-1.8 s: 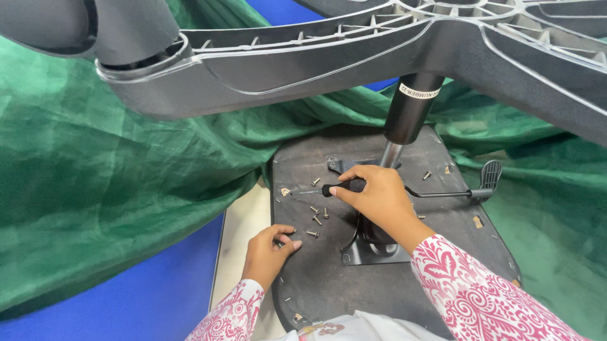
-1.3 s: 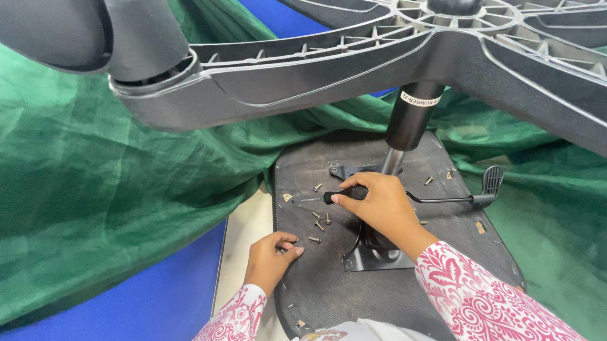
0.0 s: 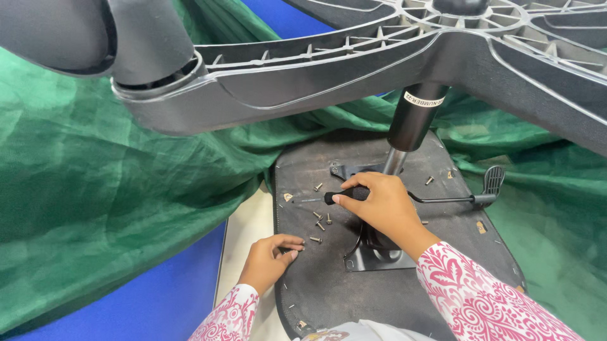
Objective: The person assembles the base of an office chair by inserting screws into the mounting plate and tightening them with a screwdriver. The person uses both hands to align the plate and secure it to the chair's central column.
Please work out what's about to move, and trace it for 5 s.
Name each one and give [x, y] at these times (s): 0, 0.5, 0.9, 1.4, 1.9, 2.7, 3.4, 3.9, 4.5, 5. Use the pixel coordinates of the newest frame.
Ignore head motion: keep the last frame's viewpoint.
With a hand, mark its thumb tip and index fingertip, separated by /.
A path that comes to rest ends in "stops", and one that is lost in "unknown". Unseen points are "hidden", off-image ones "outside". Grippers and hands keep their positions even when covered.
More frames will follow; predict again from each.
black-handled screwdriver: [334, 197] [333, 197] [332, 196] [332, 197] [310, 220] [302, 227] [300, 227] [299, 231] [297, 223] [293, 225]
right hand: [336, 201]/[346, 188] [336, 199]/[345, 187] [333, 197]/[342, 184] [335, 200]/[344, 187] [312, 229]/[317, 208] [287, 231]/[303, 214] [285, 233]/[300, 216] [281, 232]/[310, 220] [280, 233]/[292, 204] [280, 223]/[289, 201]

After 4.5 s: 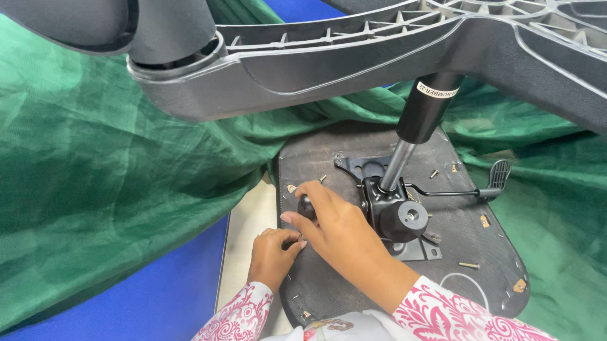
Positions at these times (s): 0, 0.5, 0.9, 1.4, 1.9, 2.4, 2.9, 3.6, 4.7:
left hand: [302, 245]/[299, 239] [301, 246]/[300, 238] [303, 240]/[299, 237] [301, 237]/[298, 235] [303, 240]/[300, 237] [302, 241]/[299, 236] [304, 235]/[300, 232] [305, 234]/[300, 232] [302, 237]/[299, 233]
right hand: [289, 221]/[301, 192] [289, 211]/[298, 189] [300, 218]/[285, 192] [277, 216]/[279, 170] [289, 195]/[304, 192] [294, 230]/[293, 220] [299, 223]/[289, 198] [290, 217]/[299, 198] [295, 223]/[291, 202]

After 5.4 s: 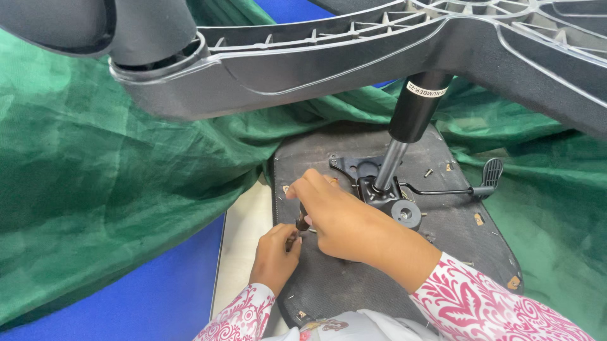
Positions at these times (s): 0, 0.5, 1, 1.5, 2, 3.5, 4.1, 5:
right hand: [307, 225]/[288, 195] [280, 224]/[298, 203] [290, 198]/[316, 196] [281, 213]/[300, 200] [294, 226]/[294, 200] [289, 221]/[292, 202] [315, 226]/[290, 203] [305, 229]/[286, 202]

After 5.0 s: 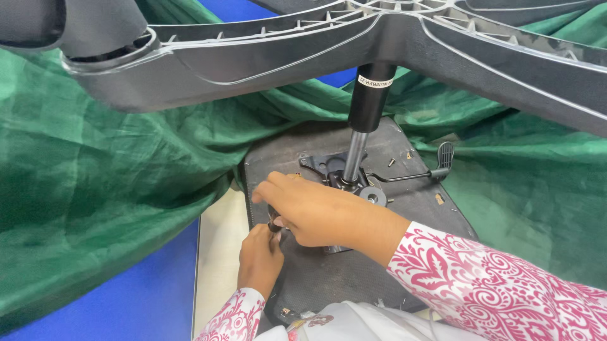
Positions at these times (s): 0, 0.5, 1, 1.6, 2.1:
right hand: [279, 227]/[257, 203] [273, 224]/[265, 208] [272, 224]/[269, 192] [277, 229]/[271, 209] [267, 225]/[269, 206]

